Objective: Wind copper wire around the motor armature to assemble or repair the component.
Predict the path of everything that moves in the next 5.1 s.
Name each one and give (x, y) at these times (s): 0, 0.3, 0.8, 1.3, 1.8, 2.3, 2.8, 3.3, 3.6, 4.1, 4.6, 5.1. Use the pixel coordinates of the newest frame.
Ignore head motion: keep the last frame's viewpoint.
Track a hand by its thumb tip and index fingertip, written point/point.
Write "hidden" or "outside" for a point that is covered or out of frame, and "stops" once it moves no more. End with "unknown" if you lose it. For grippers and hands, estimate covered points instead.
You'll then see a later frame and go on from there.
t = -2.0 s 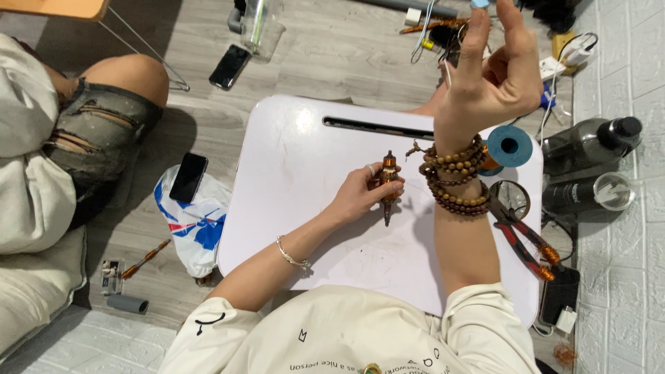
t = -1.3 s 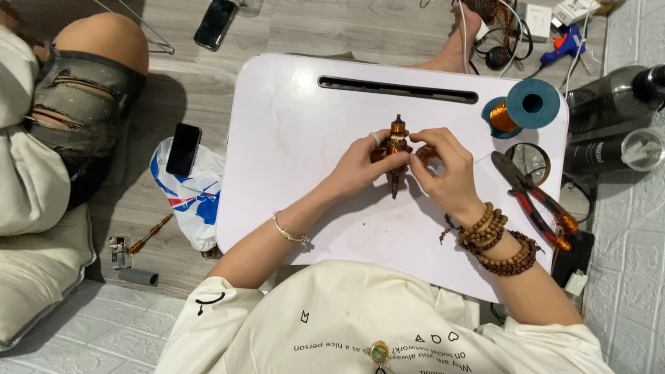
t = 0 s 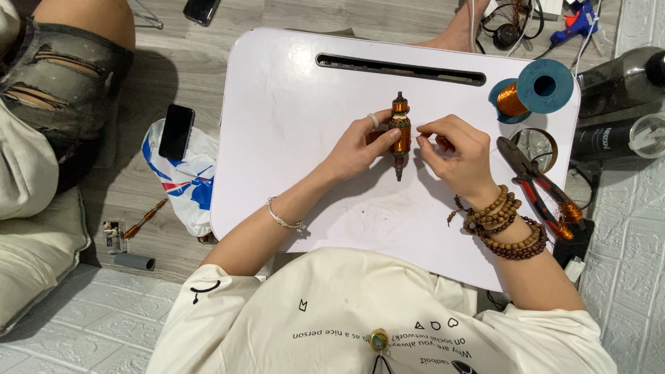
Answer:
copper-wound motor armature: (400, 135) (400, 133) (402, 137) (398, 140) (392, 135) (391, 130) (388, 126) (391, 119) (394, 123) (397, 132) stops
right hand: (420, 134)/(418, 128) (414, 137)/(416, 127) (422, 131)/(420, 135) (421, 133)/(423, 135) (418, 139)/(418, 141) (414, 138)/(413, 141) (417, 136)/(414, 140) (417, 131)/(415, 132) (407, 135)/(406, 135) (411, 133)/(410, 139) (406, 136)/(407, 138) (402, 134)/(405, 134)

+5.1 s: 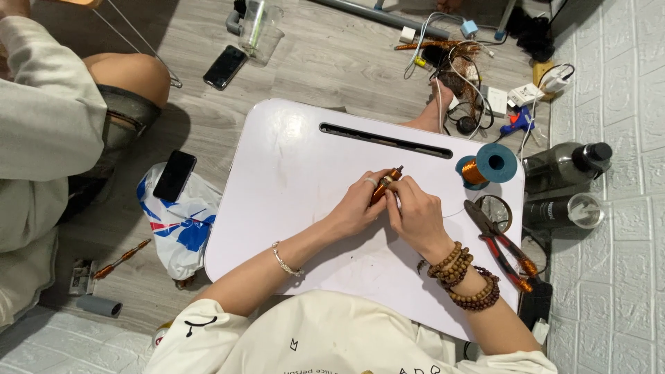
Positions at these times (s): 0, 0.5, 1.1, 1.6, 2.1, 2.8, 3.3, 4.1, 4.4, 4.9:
left hand: (387, 198)/(390, 171) (389, 196)/(388, 173) (384, 193)/(388, 172) (378, 189)/(389, 176) (377, 190)/(389, 178) (383, 180)/(396, 170) (378, 177)/(390, 168) (377, 181)/(388, 172) stops
right hand: (387, 191)/(389, 191) (399, 191)/(397, 189) (393, 199)/(391, 200) (395, 198)/(392, 198) (393, 196)/(392, 199) (398, 189)/(396, 190) (394, 185)/(392, 185) (409, 183)/(391, 176) (384, 154)/(387, 130) (373, 156)/(387, 127)

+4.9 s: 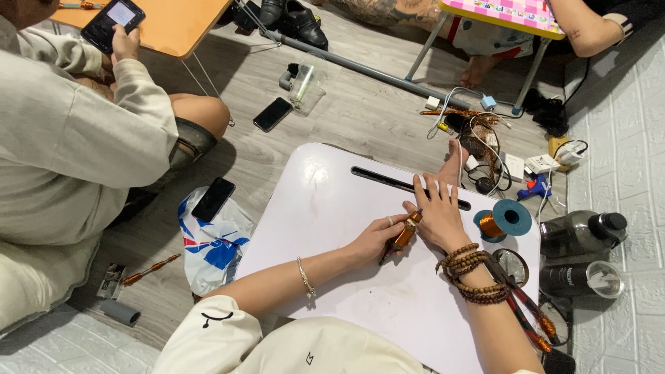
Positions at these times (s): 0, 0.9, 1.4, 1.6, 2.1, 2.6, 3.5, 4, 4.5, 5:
left hand: (405, 225)/(415, 217) (401, 227)/(412, 219) (401, 230)/(414, 220) (400, 230)/(413, 220) stops
right hand: (402, 202)/(416, 177) (421, 240)/(420, 227) (411, 242)/(409, 238) (408, 240)/(410, 242) (409, 239)/(407, 250) (409, 240)/(407, 251) (417, 237)/(415, 245) (409, 244)/(411, 241) stops

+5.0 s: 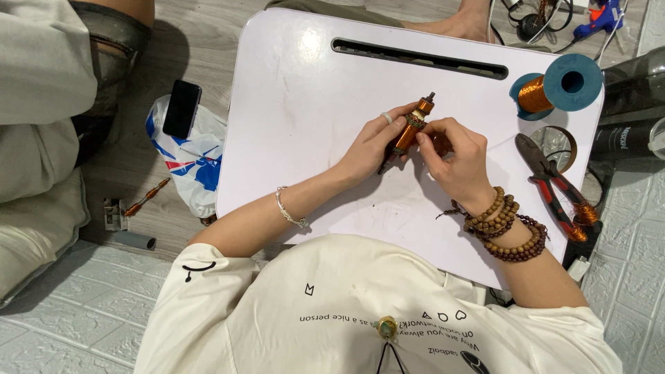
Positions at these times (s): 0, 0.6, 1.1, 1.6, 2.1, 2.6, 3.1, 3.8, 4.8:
thin copper wire strand: (420, 132) (421, 132) (423, 131) (421, 128) (417, 130) (436, 130) (425, 134) (436, 137) (423, 133)
left hand: (403, 119)/(421, 107) (407, 117)/(422, 107) (401, 115)/(419, 109) (409, 118)/(424, 106) (408, 123)/(421, 109) (409, 120)/(424, 110) (411, 125)/(422, 111) (416, 129)/(426, 114) (404, 116)/(419, 107)
right hand: (420, 132)/(424, 133) (423, 132)/(427, 135) (424, 129)/(424, 134) (420, 129)/(422, 118) (420, 129)/(417, 124) (441, 128)/(439, 124) (425, 135)/(429, 136) (438, 141)/(439, 144) (426, 132)/(423, 136)

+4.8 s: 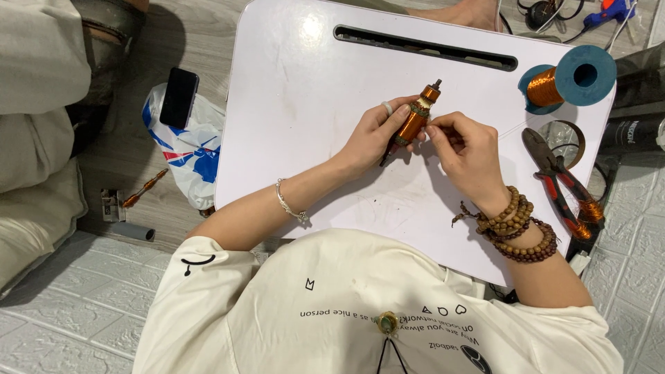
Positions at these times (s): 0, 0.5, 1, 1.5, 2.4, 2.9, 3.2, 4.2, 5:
left hand: (409, 108)/(424, 99) (407, 107)/(426, 101) (414, 112)/(428, 101) (409, 109)/(428, 97) (410, 117)/(416, 118) (411, 115)/(415, 121) (410, 115)/(416, 121) (412, 120)/(419, 127) (418, 124)/(423, 132)

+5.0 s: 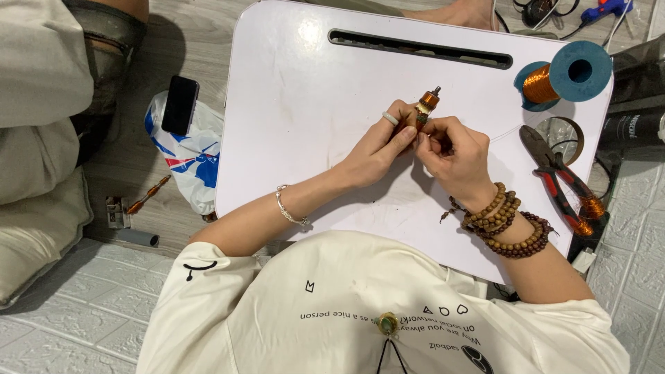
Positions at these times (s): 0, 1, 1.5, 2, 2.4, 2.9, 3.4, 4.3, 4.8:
copper-wound motor armature: (416, 122) (412, 113) (413, 108) (415, 108) (413, 108) (423, 107) (421, 113) (421, 119) (418, 118)
thin copper wire strand: (423, 132) (425, 115) (428, 107) (426, 109) (421, 108) (428, 110) (427, 114) (429, 120) (425, 122)
left hand: (412, 124)/(418, 131) (404, 104)/(409, 113) (402, 99)/(408, 107) (404, 97)/(408, 106) (405, 97)/(410, 104) (410, 103)/(410, 109) (409, 103)/(408, 110) (416, 108)/(428, 96) (407, 107)/(424, 99)
right hand: (423, 132)/(426, 133) (419, 121)/(419, 120) (417, 113)/(414, 108) (418, 114)/(414, 116) (417, 110)/(411, 111) (422, 113)/(417, 113) (424, 115)/(420, 114) (423, 119)/(424, 111) (418, 124)/(421, 115)

